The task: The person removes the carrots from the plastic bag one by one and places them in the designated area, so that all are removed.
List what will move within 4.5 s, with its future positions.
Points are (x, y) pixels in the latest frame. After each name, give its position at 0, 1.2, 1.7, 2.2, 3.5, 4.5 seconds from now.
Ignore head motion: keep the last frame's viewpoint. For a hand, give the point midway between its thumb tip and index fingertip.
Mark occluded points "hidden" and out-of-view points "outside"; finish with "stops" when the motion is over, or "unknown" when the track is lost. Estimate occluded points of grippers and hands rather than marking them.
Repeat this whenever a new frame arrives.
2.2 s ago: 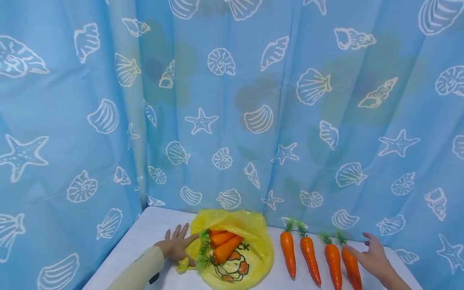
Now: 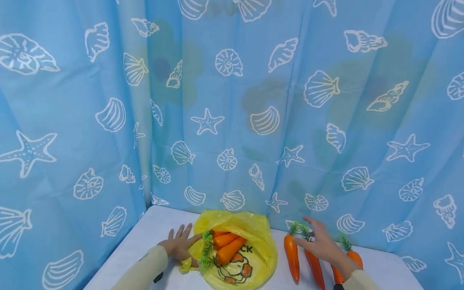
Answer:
right hand: (298, 224) (280, 226) (272, 228) (265, 228) (249, 234) (233, 242)

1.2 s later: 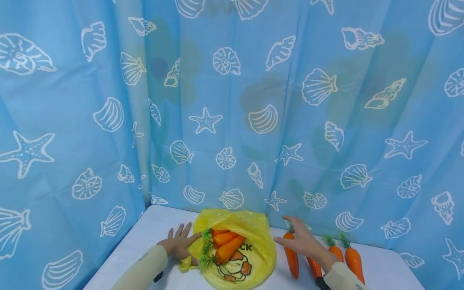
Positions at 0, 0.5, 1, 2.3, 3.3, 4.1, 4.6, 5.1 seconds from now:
right hand: (279, 224) (271, 226) (265, 226) (248, 233) (233, 241) (225, 245) (224, 249) (225, 250)

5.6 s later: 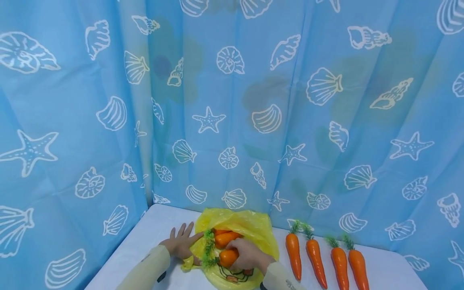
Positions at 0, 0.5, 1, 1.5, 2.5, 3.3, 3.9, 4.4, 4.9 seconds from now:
orange toy carrot: (231, 257) (229, 259) (229, 261) (229, 264) (229, 267) (230, 261) (239, 253) (250, 255) (273, 265)
right hand: (231, 256) (227, 260) (225, 258) (225, 261) (227, 266) (228, 258) (232, 241) (242, 245) (264, 255)

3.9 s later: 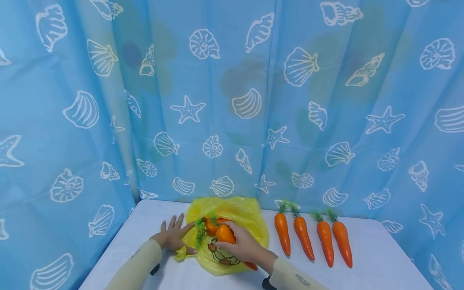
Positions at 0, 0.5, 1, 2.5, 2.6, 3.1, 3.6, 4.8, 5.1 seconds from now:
orange toy carrot: (229, 239) (239, 240) (262, 246) (283, 254) (284, 254) (288, 252) (296, 250) (299, 253) (299, 255)
right hand: (222, 229) (232, 231) (254, 238) (274, 250) (275, 248) (282, 245) (293, 246) (300, 252) (299, 255)

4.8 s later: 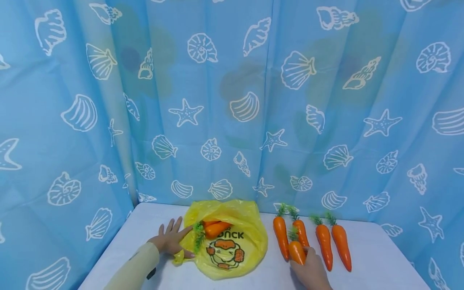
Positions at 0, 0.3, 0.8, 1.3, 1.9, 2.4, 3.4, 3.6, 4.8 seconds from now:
right hand: (299, 255) (298, 258) (297, 259) (295, 251) (290, 237) (281, 232) (259, 222) (254, 221) (230, 226)

